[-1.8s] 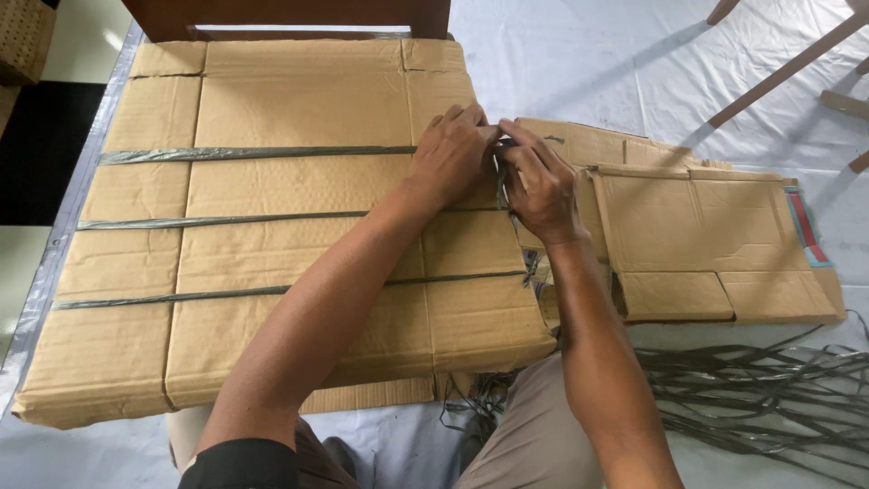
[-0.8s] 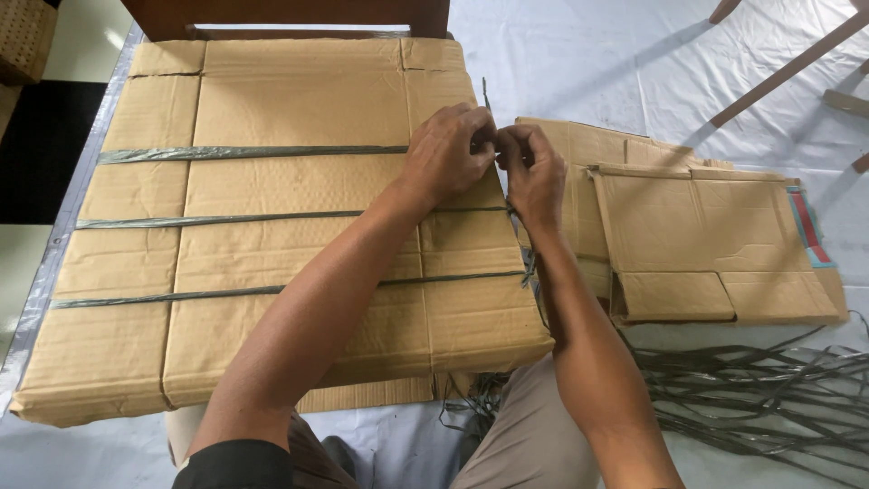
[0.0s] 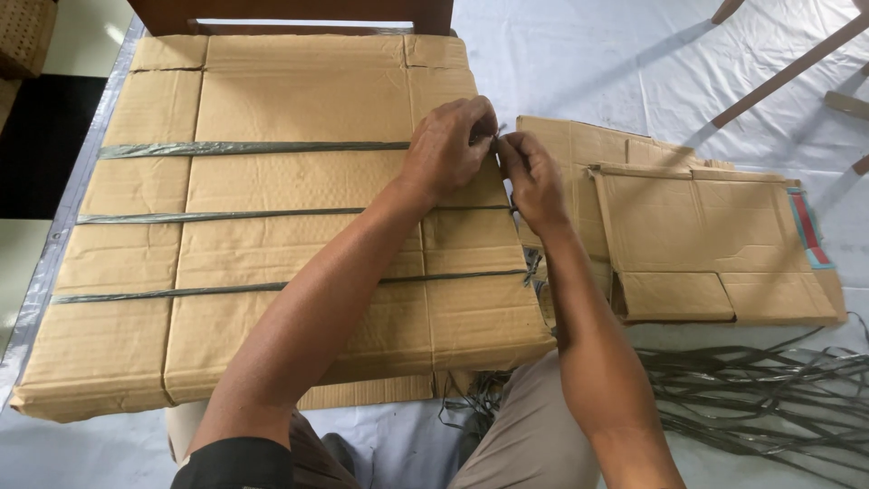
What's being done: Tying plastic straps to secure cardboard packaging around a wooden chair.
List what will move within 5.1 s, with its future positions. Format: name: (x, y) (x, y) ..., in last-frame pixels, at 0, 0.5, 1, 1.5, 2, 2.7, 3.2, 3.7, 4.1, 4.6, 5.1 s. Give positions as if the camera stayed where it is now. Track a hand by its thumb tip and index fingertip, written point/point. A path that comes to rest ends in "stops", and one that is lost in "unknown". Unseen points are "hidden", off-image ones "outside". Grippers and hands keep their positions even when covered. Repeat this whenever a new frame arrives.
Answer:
left hand: (487, 141)/(492, 134) (488, 149)/(492, 142) (490, 153)/(488, 142) (488, 146)/(482, 136) (492, 149)/(500, 145) (484, 141)/(495, 119) (548, 369)/(562, 363) (470, 359)/(474, 355) (454, 363)/(455, 358) (454, 368)/(456, 360) (454, 372)/(458, 359)
right hand: (504, 143)/(494, 150) (507, 139)/(499, 152) (512, 151)/(512, 153) (518, 164)/(516, 168) (512, 180)/(510, 177) (514, 208)/(528, 189) (544, 260)/(549, 242) (549, 323)/(554, 316) (479, 359)/(490, 339) (520, 351)/(531, 341) (546, 337)/(553, 341)

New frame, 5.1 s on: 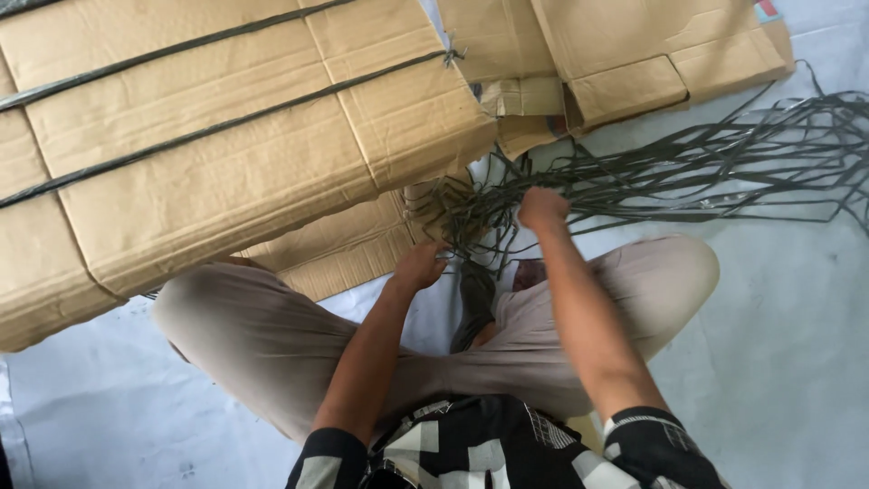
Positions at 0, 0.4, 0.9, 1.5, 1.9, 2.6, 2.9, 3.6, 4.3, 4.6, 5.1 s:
thin gray-green plastic strap: hidden (522, 197) (477, 225) (474, 231) (466, 230) (406, 256) (359, 273) (315, 268) (259, 261) (331, 236) (317, 240)
left hand: (442, 264)/(444, 251) (450, 254)/(449, 251) (472, 229)/(467, 213) (475, 232)/(472, 247) (469, 240)/(466, 250) (394, 243)/(385, 220) (280, 282)/(277, 259) (80, 305)/(82, 296) (68, 363)/(124, 350) (276, 317)/(282, 332) (403, 285)/(415, 299)
right hand: (528, 208)/(536, 211) (522, 187)/(531, 182) (484, 220)/(484, 221) (476, 232)/(474, 223) (465, 229)/(469, 224) (383, 240)/(383, 238) (322, 263)/(329, 269) (210, 260)/(227, 268) (307, 263)/(320, 261) (361, 240)/(366, 238) (385, 243)/(392, 236)

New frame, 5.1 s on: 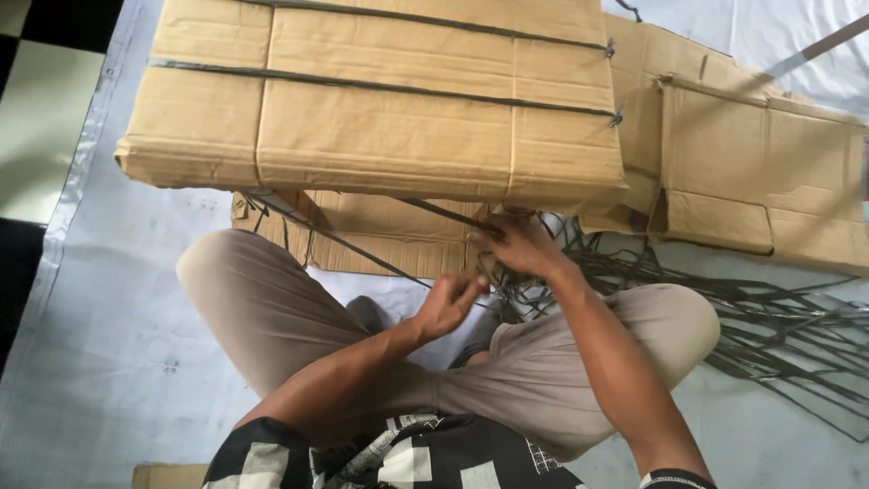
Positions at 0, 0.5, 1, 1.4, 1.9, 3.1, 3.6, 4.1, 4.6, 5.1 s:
thin gray-green plastic strap: (421, 206) (412, 204) (357, 244) (377, 226) (361, 219) (242, 240) (605, 53) outside outside outside
left hand: (482, 280)/(482, 297) (403, 208)/(408, 206) (426, 196)/(440, 203) (440, 193)/(442, 186) (458, 193)/(452, 180) (200, 227)/(197, 228) (54, 43)/(54, 36) outside outside outside
right hand: (477, 236)/(481, 234) (481, 227)/(479, 226) (490, 231)/(490, 225) (539, 218)/(541, 207) (562, 171)/(570, 154) (654, 108)/(648, 107) (638, 24)/(629, 29) (603, 15)/(600, 25) (607, 3)/(607, 13) outside

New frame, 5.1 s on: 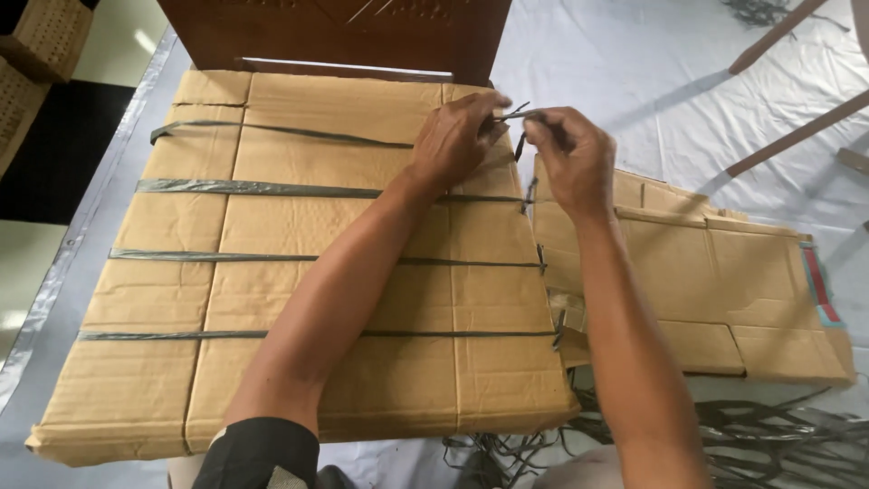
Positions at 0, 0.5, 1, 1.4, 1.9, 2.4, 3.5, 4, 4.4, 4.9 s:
left hand: (502, 129)/(502, 100) (506, 130)/(488, 60) (496, 133)/(495, 130) (494, 131)/(492, 129) (500, 129)/(494, 133) (493, 115)/(494, 113) (494, 118)/(482, 119) (488, 113)/(483, 111) (491, 109)/(483, 110) (503, 150)/(498, 122)
right hand: (528, 124)/(528, 119) (505, 132)/(508, 134) (562, 113)/(558, 123) (558, 112)/(559, 117) (513, 120)/(505, 111) (503, 130)/(503, 139) (520, 136)/(520, 149) (517, 141)/(511, 145) stops

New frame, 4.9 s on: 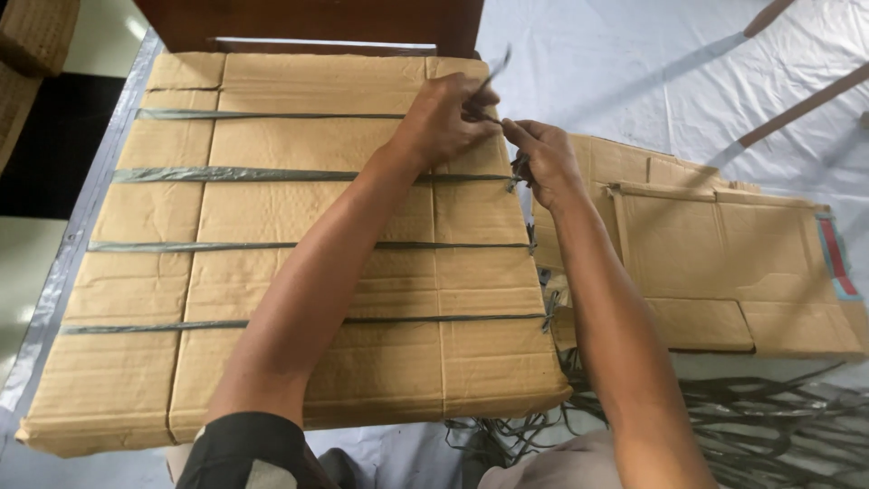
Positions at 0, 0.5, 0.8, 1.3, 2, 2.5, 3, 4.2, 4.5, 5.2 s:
left hand: (496, 132)/(491, 102) (490, 118)/(487, 115) (495, 121)/(494, 87) (494, 117)/(479, 97) (494, 118)/(490, 104) (498, 119)/(491, 87) (491, 119)/(497, 84) (487, 115)/(493, 75) (487, 115)/(489, 77) (489, 118)/(494, 112)
right hand: (506, 125)/(505, 127) (499, 124)/(499, 139) (502, 125)/(498, 133) (502, 127)/(499, 138) (507, 127)/(503, 157) (514, 125)/(515, 118) (511, 121)/(510, 118) (508, 107)/(512, 111) (505, 128)/(503, 120) (509, 112)/(501, 124)

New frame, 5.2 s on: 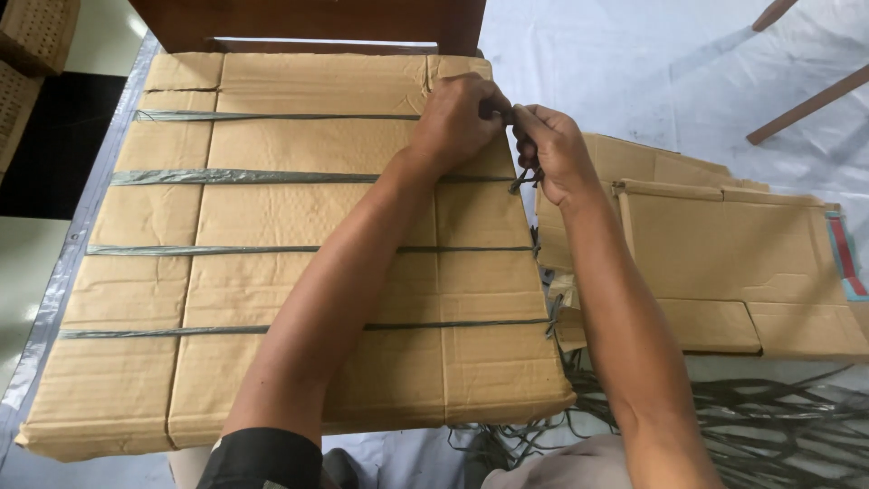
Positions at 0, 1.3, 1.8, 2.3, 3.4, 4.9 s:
thin gray-green plastic strap: (316, 115) (319, 117) (327, 113) (335, 94) hidden hidden
left hand: (497, 116)/(503, 110) (491, 99)/(489, 104) (528, 135)/(516, 128) (525, 141)/(523, 101) (494, 383)/(495, 373) (482, 379)/(483, 374)
right hand: (518, 110)/(510, 122) (531, 157)/(520, 163) (523, 176)/(516, 157) (551, 203)/(546, 203) (537, 359)/(546, 357) (548, 362)/(559, 344)

